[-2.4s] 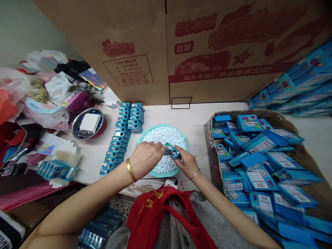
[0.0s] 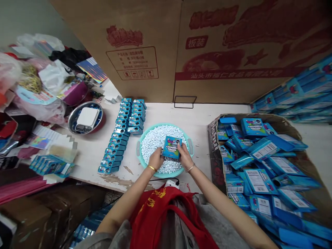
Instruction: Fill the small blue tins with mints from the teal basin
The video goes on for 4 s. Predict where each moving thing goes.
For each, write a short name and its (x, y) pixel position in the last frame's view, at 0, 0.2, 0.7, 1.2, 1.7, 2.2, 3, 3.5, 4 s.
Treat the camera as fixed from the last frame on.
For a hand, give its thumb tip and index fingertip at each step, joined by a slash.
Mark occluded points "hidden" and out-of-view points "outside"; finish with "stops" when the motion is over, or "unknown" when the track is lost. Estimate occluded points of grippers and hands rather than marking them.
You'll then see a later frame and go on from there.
small blue mint tin: (172, 147) (182, 144) (183, 147) (176, 149) (188, 145) (187, 149) (187, 148) (192, 149) (178, 151)
narrow metal scoop: (156, 148) (160, 152) (162, 149) (170, 150) (160, 152) (158, 152) (149, 156) (160, 154) (168, 151)
left hand: (163, 156)/(164, 150) (160, 155)/(161, 150) (159, 155)/(160, 149) (159, 151)/(160, 151) (158, 156)/(159, 153) (157, 157)/(158, 153) (145, 157)/(146, 156) (159, 157)/(159, 153) (161, 156)/(162, 153)
right hand: (179, 144)/(177, 143) (187, 145)/(187, 140) (188, 154)/(185, 144) (181, 156)/(178, 146) (189, 152)/(191, 143) (190, 156)/(189, 147) (191, 155)/(190, 146) (194, 156)/(194, 147) (184, 158)/(181, 149)

